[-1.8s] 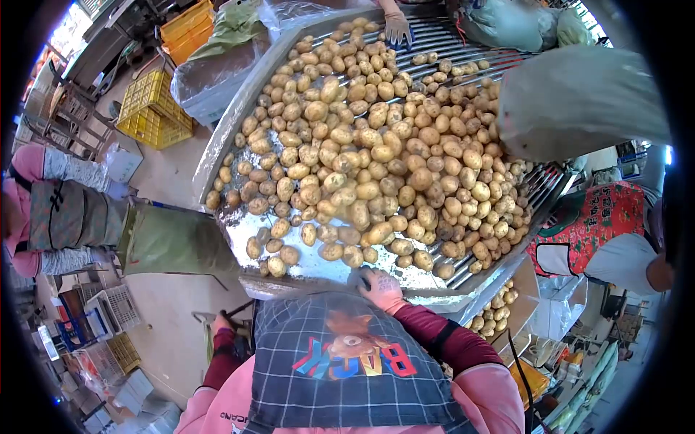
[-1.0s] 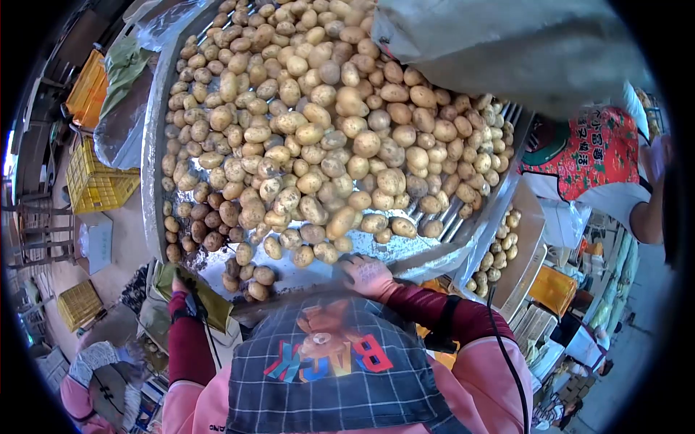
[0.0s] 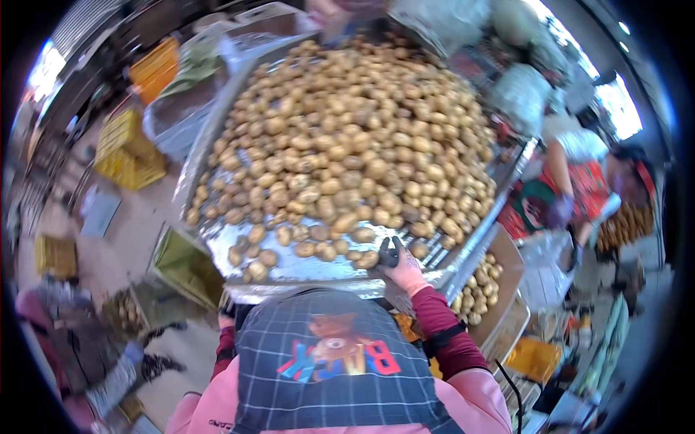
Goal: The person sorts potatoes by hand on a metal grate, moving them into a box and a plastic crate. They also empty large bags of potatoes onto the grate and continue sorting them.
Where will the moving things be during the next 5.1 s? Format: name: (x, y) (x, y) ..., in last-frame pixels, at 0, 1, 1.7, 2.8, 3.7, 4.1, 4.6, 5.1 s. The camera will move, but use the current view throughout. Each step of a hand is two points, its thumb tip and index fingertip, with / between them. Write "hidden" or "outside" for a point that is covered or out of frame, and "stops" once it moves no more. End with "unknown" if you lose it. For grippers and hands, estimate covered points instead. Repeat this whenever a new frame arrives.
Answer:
white cardboard box with plastic liner: hidden hidden (456, 213) (453, 204) (536, 275) (524, 276) (485, 272) (485, 278)
large oval potato: hidden hidden hidden hidden hidden (270, 226) (368, 248) hidden
left hand: (220, 302)/(227, 299) (240, 317)/(229, 310) (224, 324)/(222, 322) (260, 218)/(260, 194) (279, 251)/(273, 225) (264, 220)/(274, 221) (364, 232)/(373, 243) (302, 249)/(307, 230)
right hand: (378, 269)/(396, 239) (308, 232)/(305, 196) (307, 282)/(304, 244) (404, 165)/(449, 130) (534, 344)/(542, 339) (476, 337)/(477, 329) (448, 294)/(466, 267) (428, 233)/(441, 211)

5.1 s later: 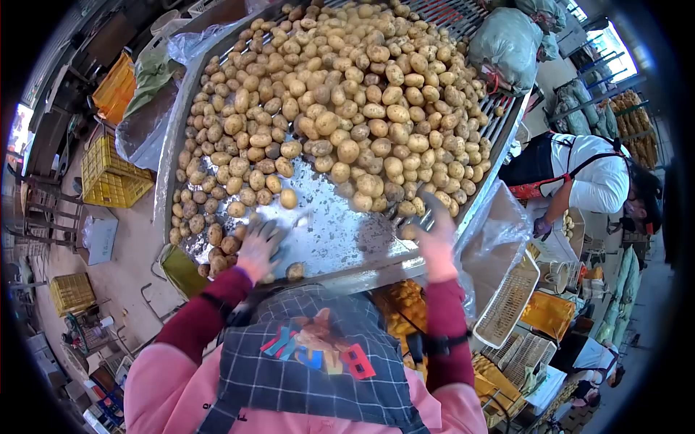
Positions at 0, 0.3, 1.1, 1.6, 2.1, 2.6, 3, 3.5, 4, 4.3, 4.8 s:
left hand: (283, 252)/(284, 232) (229, 235)/(224, 222) (297, 197)/(298, 176) (285, 253)/(279, 223) (342, 248)/(341, 229) (338, 227)/(341, 214) (299, 234)/(310, 229) (343, 219)/(347, 196) (256, 258)/(259, 237) (240, 254)/(232, 230) (263, 254)/(255, 228)
right hand: (413, 221)/(426, 194) (310, 191)/(322, 159) (304, 243)/(307, 222) (318, 225)/(293, 222) (463, 269)/(454, 255) (475, 242)/(485, 230) (334, 255)/(341, 218) (426, 205)/(433, 196) (412, 151)/(412, 139) (400, 191)/(419, 176) (344, 191)/(348, 177)

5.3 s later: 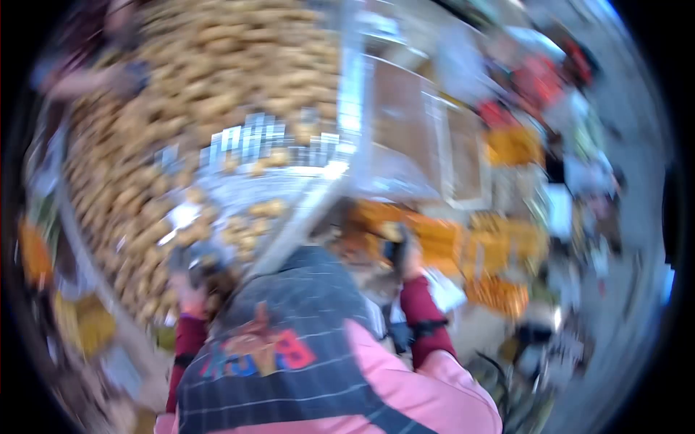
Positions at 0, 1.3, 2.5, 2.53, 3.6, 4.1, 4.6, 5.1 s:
yellow potato: hidden hidden (272, 138) (309, 129) hidden hidden hidden hidden
left hand: (200, 272)/(189, 250) (198, 326)/(181, 320) (187, 298)/(175, 281) (187, 296)/(175, 279) (177, 328)/(165, 327) (188, 336)/(178, 332) (177, 301)/(165, 285) (99, 204)/(90, 201)
right hand: (401, 225)/(387, 224) (172, 275)/(167, 269) (266, 150)/(281, 120) (302, 148)/(315, 125) (262, 194)/(260, 176) (243, 253)/(207, 242) (133, 221)/(117, 199) (149, 298)/(150, 293)

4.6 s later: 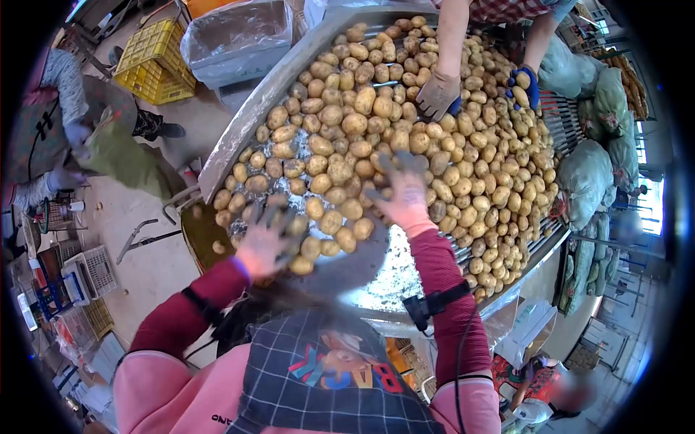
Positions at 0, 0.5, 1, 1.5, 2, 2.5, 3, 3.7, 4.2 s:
left hand: (289, 258)/(298, 237) (356, 114)/(351, 93) (270, 246)/(280, 224) (295, 274)/(308, 252) (241, 274)/(249, 264) (289, 233)/(298, 210) (368, 92)/(366, 72) (252, 276)/(259, 251) (315, 303)/(332, 287)
right hand: (370, 190)/(385, 157) (294, 242)/(291, 231) (314, 201)/(317, 174) (479, 336)/(505, 332) (316, 276)/(300, 240) (367, 174)/(369, 159) (342, 151)/(343, 138) (354, 252)/(365, 228) (429, 321)/(455, 300)

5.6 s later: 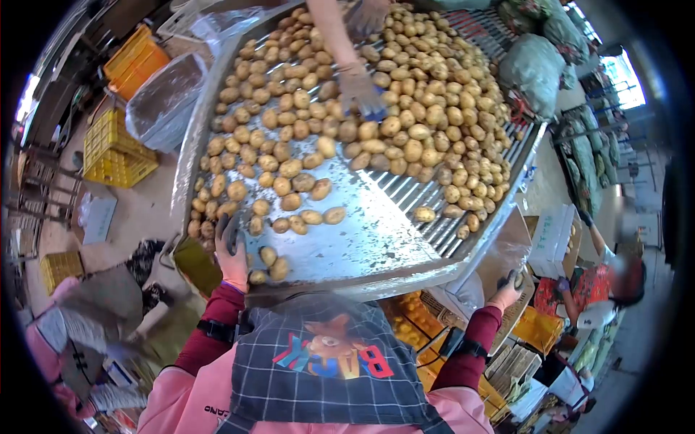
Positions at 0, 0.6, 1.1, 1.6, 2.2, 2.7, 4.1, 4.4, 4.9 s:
yellow potato: hidden hidden hidden hidden hidden (323, 244) (495, 290) hidden hidden
left hand: (241, 238)/(233, 220) (285, 251)/(285, 228) (252, 237)/(245, 218) (321, 232)/(323, 211) (225, 277)/(223, 264) (293, 198)/(290, 186) (301, 288)/(310, 267) (232, 298)/(228, 278) (232, 155)/(222, 138)
right hand: (511, 268)/(516, 268) (374, 177)/(383, 162) (347, 142)/(357, 127) (496, 255)/(506, 254) (317, 179)/(326, 173) (316, 236)/(304, 220) (513, 283)/(512, 276) (445, 239)/(450, 207) (243, 256)/(231, 234)

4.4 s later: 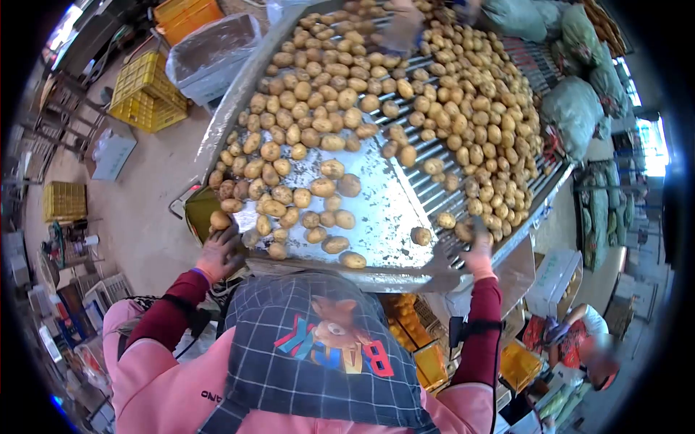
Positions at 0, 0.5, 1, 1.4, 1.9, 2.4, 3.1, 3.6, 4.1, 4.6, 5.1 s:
round yellow potato: hidden hidden hidden hidden hidden hidden hidden hidden (436, 99) (394, 159) hidden
left hand: (237, 259)/(239, 238) (274, 116)/(268, 97) (291, 132)/(298, 121) (336, 56)/(326, 51) (290, 197)/(284, 180) (224, 151)/(222, 130) (279, 232)/(287, 212) (248, 195)/(247, 169) (310, 160)/(310, 138) (270, 214)/(266, 189) (327, 245)/(342, 222)
right hand: (460, 249)/(472, 219) (262, 217)/(255, 193) (307, 152)/(307, 135) (361, 52)/(365, 44) (370, 208)/(363, 176) (297, 253)/(294, 204) (367, 185)/(371, 163) (483, 136)/(485, 128) (421, 154)/(418, 156) (383, 171)/(393, 155) (455, 253)/(463, 247)

